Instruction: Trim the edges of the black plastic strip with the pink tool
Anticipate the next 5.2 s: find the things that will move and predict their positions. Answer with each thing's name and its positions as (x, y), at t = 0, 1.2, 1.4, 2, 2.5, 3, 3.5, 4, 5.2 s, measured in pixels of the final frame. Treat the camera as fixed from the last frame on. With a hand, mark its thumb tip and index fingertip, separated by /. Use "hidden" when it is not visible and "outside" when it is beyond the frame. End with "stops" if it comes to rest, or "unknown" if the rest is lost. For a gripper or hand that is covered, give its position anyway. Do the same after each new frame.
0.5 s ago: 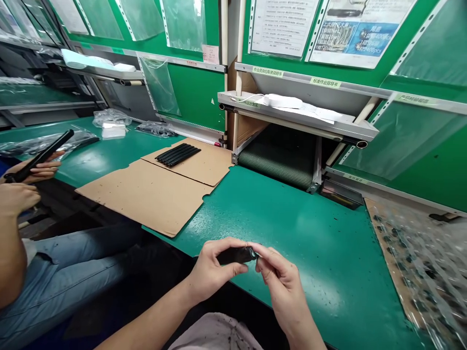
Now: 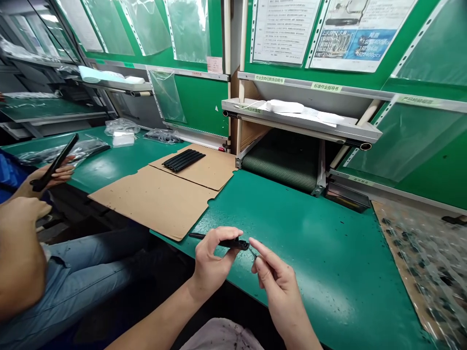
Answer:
black plastic strip: (223, 242) (247, 248) (236, 243) (232, 230) (232, 230) (234, 232) (228, 230) (221, 225) (221, 228)
pink-handled trimming knife: (261, 262) (269, 280) (249, 295) (266, 293) (252, 288) (263, 280) (260, 281) (252, 294) (255, 288)
left hand: (238, 243)/(237, 239) (237, 243)/(242, 251) (236, 223)/(244, 226) (229, 209)/(240, 211) (245, 214)/(240, 213) (250, 223)/(245, 218) (242, 218)/(236, 214) (231, 208)/(231, 207) (226, 209)/(231, 212)
right hand: (259, 260)/(251, 242) (256, 260)/(259, 257) (243, 271)/(241, 259) (257, 264)/(255, 277) (240, 289)/(241, 297) (219, 299)/(247, 289) (221, 294)/(246, 288) (217, 306)/(243, 304) (214, 304)/(242, 301)

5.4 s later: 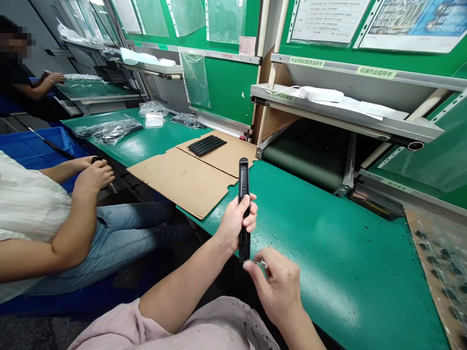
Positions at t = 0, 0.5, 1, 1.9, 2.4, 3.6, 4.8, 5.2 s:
black plastic strip: (244, 210) (235, 206) (237, 208) (250, 219) (245, 211) (255, 227) (260, 224) (253, 228)
pink-handled trimming knife: (266, 265) (264, 263) (268, 263) (273, 261) (259, 270) (270, 261) (302, 303) (274, 271)
left hand: (252, 195)/(253, 198) (235, 186)/(241, 202) (239, 190)/(245, 206) (257, 199)/(258, 219) (247, 194)/(256, 201) (255, 202)/(269, 210) (273, 202)/(269, 209) (267, 206)/(263, 213)
right hand: (247, 264)/(257, 277) (261, 268)/(255, 250) (263, 263)/(260, 252) (267, 255)/(264, 255) (256, 266)/(250, 285) (267, 263)/(264, 258) (298, 306)/(294, 297) (268, 274)/(264, 267)

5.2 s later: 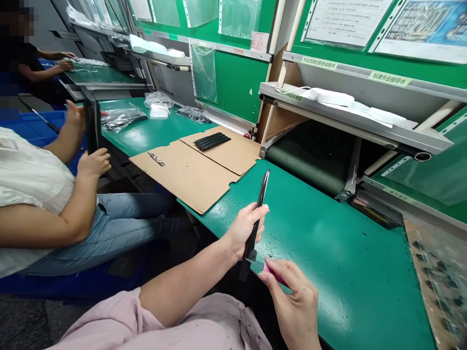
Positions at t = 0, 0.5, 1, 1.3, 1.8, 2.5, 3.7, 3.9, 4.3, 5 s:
black plastic strip: (255, 226) (251, 223) (221, 216) (217, 224) (243, 203) (251, 216) (255, 225) (259, 230) (267, 237) (267, 229)
pink-handled trimming knife: (273, 270) (276, 260) (297, 246) (297, 241) (271, 252) (270, 249) (273, 255) (280, 243) (311, 209) (340, 232)
left hand: (271, 205)/(266, 212) (262, 205)/(254, 215) (258, 213)/(255, 216) (260, 220)/(256, 224) (253, 186)/(252, 196) (251, 189)/(262, 208) (260, 197)/(260, 218) (266, 202)/(263, 223) (277, 215)/(266, 235) (256, 240)/(261, 235)
right hand: (267, 273)/(264, 265) (258, 252)/(263, 271) (289, 236)/(287, 227) (295, 235)/(298, 227) (251, 250)/(258, 260) (250, 259)/(260, 254) (267, 257)/(268, 248) (276, 243)/(278, 234) (306, 203)/(305, 197) (317, 227)/(314, 215)

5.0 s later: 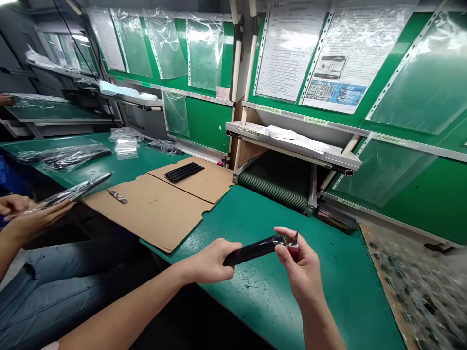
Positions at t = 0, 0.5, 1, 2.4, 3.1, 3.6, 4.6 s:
black plastic strip: (237, 257) (228, 243) (227, 252) (235, 228) (223, 232) (225, 235) (228, 257)
pink-handled trimming knife: (294, 246) (256, 267) (260, 272) (262, 280) (253, 284) (243, 285) (271, 246)
left hand: (228, 271)/(231, 265) (234, 243)/(231, 254) (232, 253)/(228, 259) (232, 217)/(232, 208) (223, 209)/(232, 222) (224, 210)/(231, 224) (245, 239)/(240, 245)
right hand: (275, 245)/(275, 235) (234, 285)/(259, 278) (237, 284)/(264, 281) (239, 271)/(239, 273) (208, 301)/(238, 292) (238, 290)/(238, 278) (260, 243)/(259, 233)

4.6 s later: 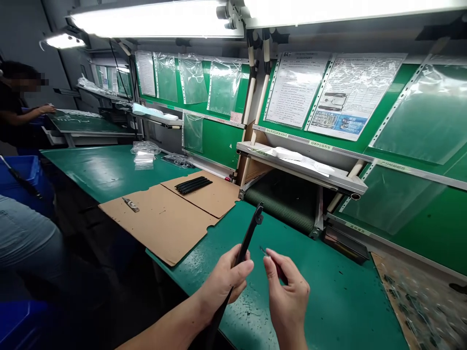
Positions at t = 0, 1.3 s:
black plastic strip: (235, 273) (219, 237)
pink-handled trimming knife: (277, 266) (272, 304)
left hand: (253, 256)/(246, 262) (228, 270)/(238, 262)
right hand: (267, 262)/(265, 252) (240, 294)/(239, 296)

